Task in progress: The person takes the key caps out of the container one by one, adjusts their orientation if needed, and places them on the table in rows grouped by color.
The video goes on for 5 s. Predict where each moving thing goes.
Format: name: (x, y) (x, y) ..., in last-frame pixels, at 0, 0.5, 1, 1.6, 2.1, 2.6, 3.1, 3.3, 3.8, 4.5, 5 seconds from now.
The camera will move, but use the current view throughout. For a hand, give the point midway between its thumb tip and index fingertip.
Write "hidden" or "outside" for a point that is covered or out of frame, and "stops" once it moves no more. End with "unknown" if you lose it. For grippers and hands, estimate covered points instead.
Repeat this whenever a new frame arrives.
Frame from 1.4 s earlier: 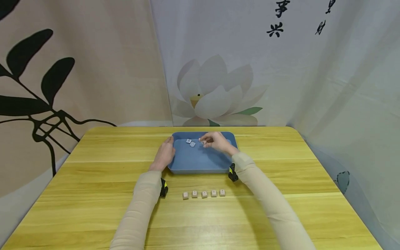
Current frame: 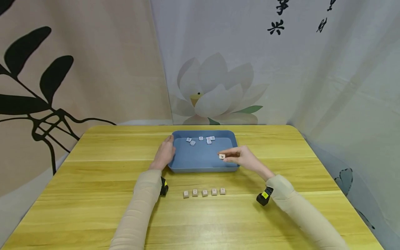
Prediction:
beige key cap with dark symbol: (222, 156) (229, 174) (232, 185) (232, 191) stops
right hand: (217, 157) (224, 174) (228, 186) (229, 193) (229, 192) (226, 182) (212, 142) (208, 139) (206, 143) (204, 146) (206, 141)

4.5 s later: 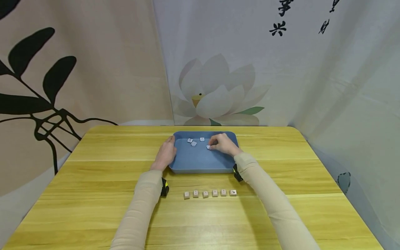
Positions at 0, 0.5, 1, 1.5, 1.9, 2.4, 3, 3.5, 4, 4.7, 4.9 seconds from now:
white key cap: (209, 147) (211, 144) (211, 145) (210, 147) (213, 150) (212, 160) (203, 183) (190, 211) (187, 212) stops
right hand: (205, 147) (207, 141) (205, 146) (205, 149) (206, 152) (206, 161) (199, 184) (186, 212) (183, 213) (190, 175) (202, 149)

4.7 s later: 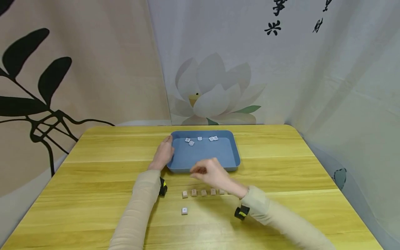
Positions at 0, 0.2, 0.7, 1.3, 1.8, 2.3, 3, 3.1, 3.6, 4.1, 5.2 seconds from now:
white key cap: (216, 138) (216, 138) (215, 138) (216, 142) (215, 139) (214, 142) (210, 154) (210, 156) (210, 166) (208, 187) (194, 209)
right hand: (188, 174) (199, 149) (208, 140) (210, 143) (212, 138) (210, 140) (205, 153) (204, 156) (205, 167) (202, 188) (190, 211)

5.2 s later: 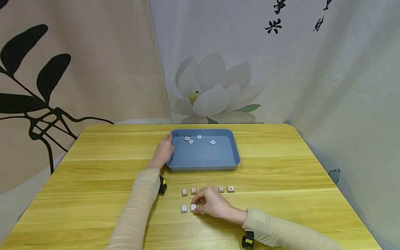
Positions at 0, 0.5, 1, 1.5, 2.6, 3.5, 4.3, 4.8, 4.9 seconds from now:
white key cap: (213, 142) (213, 142) (213, 142) (212, 142) (210, 144) (211, 145) (214, 154) (213, 166) (213, 169)
right hand: (189, 209) (193, 194) (204, 146) (207, 143) (204, 143) (205, 146) (208, 154) (209, 166) (209, 170)

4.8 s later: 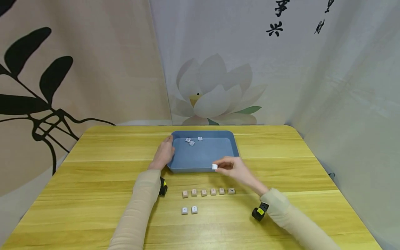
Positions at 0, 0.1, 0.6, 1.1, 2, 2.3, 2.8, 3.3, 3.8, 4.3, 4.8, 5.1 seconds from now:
white key cap: (214, 167) (214, 170) (209, 195) (206, 207) stops
white key cap: (192, 143) (192, 143) (192, 143) (192, 143) (192, 143) (192, 143) (192, 143) (192, 144) (198, 148) (200, 147) (204, 147) (207, 146)
right hand: (210, 167) (210, 171) (206, 196) (202, 209) (201, 208) (198, 185) (193, 141) (189, 145) (193, 148) (195, 148) (198, 147) (201, 148)

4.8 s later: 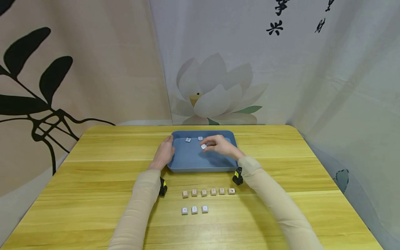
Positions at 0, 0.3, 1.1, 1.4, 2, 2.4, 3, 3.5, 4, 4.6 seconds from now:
white key cap: (204, 147) (208, 146) (212, 155) (215, 163) (218, 197) (216, 205) stops
right hand: (198, 147) (201, 147) (207, 156) (209, 165) (212, 198) (211, 208) (211, 210) (211, 209) (209, 166) (198, 135)

